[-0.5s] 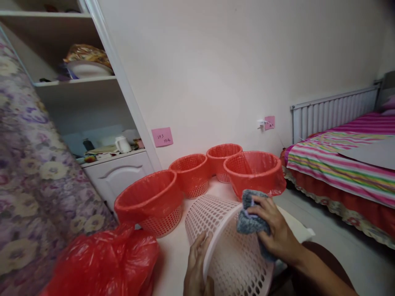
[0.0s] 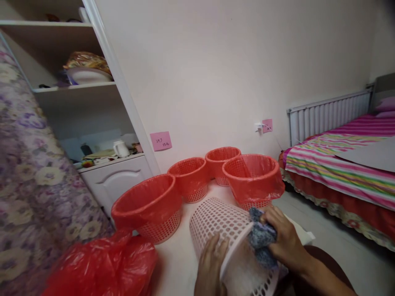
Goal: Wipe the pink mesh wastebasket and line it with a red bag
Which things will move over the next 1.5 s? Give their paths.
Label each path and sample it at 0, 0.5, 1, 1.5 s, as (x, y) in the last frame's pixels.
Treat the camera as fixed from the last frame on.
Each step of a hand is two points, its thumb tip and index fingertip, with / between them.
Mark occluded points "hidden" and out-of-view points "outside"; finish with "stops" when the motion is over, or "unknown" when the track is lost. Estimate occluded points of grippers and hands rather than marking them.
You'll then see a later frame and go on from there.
grey cleaning cloth: (262, 237) (279, 256) (239, 251) (275, 247)
left hand: (219, 279)/(225, 243) (203, 295)/(201, 264) (220, 277)/(219, 242) (211, 290)/(212, 254)
right hand: (268, 236)/(263, 231) (277, 237)/(277, 232) (242, 251)/(238, 254) (272, 231)/(270, 224)

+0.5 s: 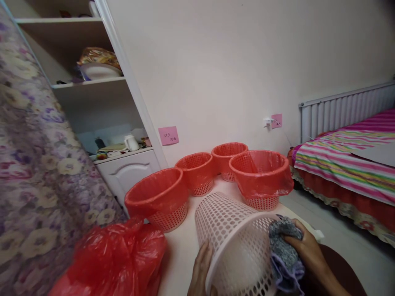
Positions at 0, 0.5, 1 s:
pink mesh wastebasket: (236, 243) (234, 231) (234, 239)
grey cleaning cloth: (285, 249) (246, 241) (282, 241)
left hand: (209, 280)/(208, 251) (226, 264)/(225, 233) (217, 275)/(219, 243)
right hand: (283, 231)/(284, 227) (248, 242)/(244, 244) (278, 226)/(276, 218)

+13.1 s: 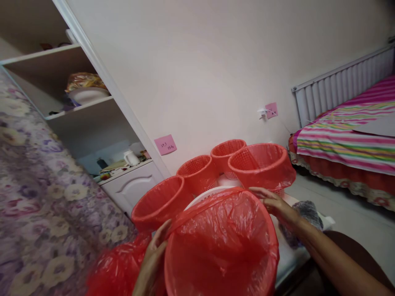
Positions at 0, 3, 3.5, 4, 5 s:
pink mesh wastebasket: (221, 243) hidden (238, 276) (227, 252) (238, 250)
red plastic liner bag: (221, 243) hidden (238, 268) (225, 237) (236, 239)

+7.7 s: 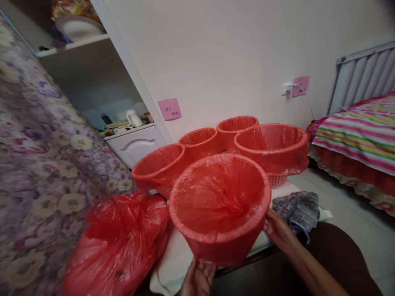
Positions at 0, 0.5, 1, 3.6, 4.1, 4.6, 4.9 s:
left hand: (201, 259)/(202, 255) (197, 246)/(191, 230) (188, 228)/(186, 218) unknown
right hand: (262, 208)/(261, 205) (261, 221)/(260, 208) (260, 223)/(260, 210) (258, 226)/(256, 216) (259, 226)/(257, 218) (261, 229)/(259, 222) (258, 230)/(255, 223)

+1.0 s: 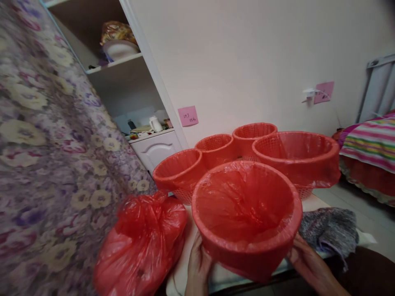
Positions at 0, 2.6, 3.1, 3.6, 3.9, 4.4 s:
pink mesh wastebasket: (246, 220) (238, 223) stops
right hand: (285, 236)/(284, 222) (283, 240)/(279, 228) (284, 239)/(281, 231) (286, 243)/(283, 235) (283, 244)/(278, 236) (292, 238)/(284, 235)

